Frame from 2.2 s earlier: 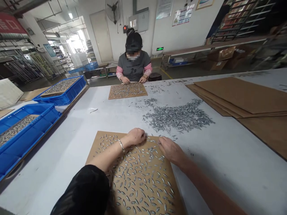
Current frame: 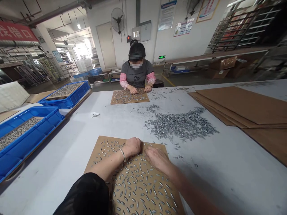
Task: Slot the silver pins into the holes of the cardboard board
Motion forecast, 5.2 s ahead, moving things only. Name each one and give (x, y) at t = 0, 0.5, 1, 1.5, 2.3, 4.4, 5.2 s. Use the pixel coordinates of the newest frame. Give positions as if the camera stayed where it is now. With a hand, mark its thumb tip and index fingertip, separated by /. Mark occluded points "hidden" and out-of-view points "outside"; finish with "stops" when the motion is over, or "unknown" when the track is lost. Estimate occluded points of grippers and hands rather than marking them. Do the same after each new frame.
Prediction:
left hand: (138, 146)/(137, 146) (130, 138)/(131, 140) (144, 144)/(144, 144) (134, 140)/(136, 139) (126, 136)/(128, 137) (115, 149)/(115, 150) (147, 143)/(147, 143)
right hand: (149, 154)/(149, 158) (153, 154)/(151, 159) (153, 144)/(152, 147) (147, 149)/(148, 153) (138, 147)/(136, 150) (181, 175)/(181, 179) (159, 149)/(156, 149)

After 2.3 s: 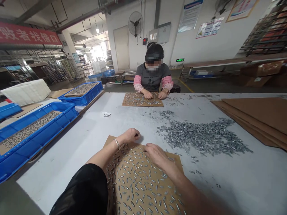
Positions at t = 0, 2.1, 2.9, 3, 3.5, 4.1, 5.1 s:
left hand: (137, 138)/(138, 140) (124, 149)/(123, 151) (159, 149)/(158, 149) (159, 149)/(159, 149) (153, 151)/(154, 153) (151, 150)/(151, 150) (142, 146)/(142, 147)
right hand: (148, 151)/(146, 154) (198, 191)/(197, 195) (172, 158)/(168, 157) (172, 157)/(168, 157) (170, 157)/(167, 158) (165, 154)/(165, 157) (156, 152)/(155, 157)

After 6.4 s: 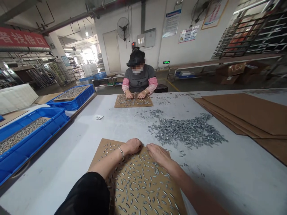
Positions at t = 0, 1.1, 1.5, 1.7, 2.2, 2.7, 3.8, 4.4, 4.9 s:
left hand: (139, 147)/(139, 148) (136, 143)/(136, 146) (134, 144)/(135, 145) (133, 144)/(134, 145) (133, 143)/(134, 146) (142, 149)/(143, 151) (134, 142)/(136, 145) (141, 147)/(142, 150) (138, 146)/(139, 149)
right hand: (152, 151)/(149, 152) (165, 156)/(163, 158) (146, 149)/(146, 151) (145, 149)/(146, 152) (167, 158)/(166, 160) (165, 155)/(164, 159) (153, 151)/(153, 154) (156, 155)/(157, 159) (161, 151)/(161, 155)

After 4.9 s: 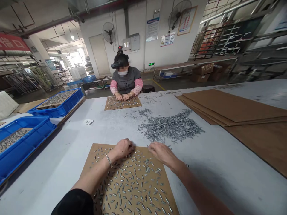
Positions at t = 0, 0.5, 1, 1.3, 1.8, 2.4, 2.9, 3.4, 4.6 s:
left hand: (130, 148)/(130, 151) (123, 143)/(123, 148) (125, 146)/(125, 149) (125, 146)/(125, 150) (115, 137)/(115, 140) (114, 137)/(112, 139) stops
right hand: (151, 150)/(151, 154) (157, 155)/(156, 157) (146, 150)/(144, 152) (143, 150)/(141, 152) (156, 151)/(155, 153) (147, 153)/(148, 156) (147, 150)/(149, 155) (150, 152)/(151, 156) (164, 151)/(163, 147)

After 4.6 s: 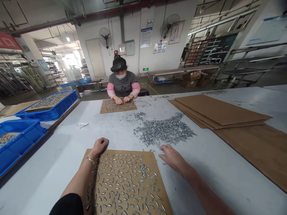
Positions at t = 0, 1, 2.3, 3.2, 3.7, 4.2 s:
small silver pin: (160, 148) (144, 152) hidden hidden hidden hidden
right hand: (159, 155)/(158, 151) (147, 158)/(146, 159) (149, 162)/(151, 168) (147, 164)/(150, 170) (147, 161)/(148, 166) (143, 163)/(145, 169)

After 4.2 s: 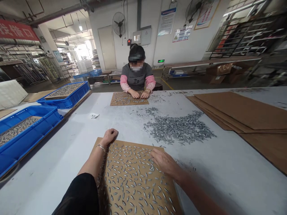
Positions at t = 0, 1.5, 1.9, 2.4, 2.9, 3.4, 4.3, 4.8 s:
right hand: (151, 156)/(153, 161) (155, 156)/(155, 160) (155, 155)/(156, 161) (154, 156)/(155, 160) (151, 157)/(151, 162) (151, 157)/(150, 163) (164, 158)/(162, 162) (161, 157)/(160, 161)

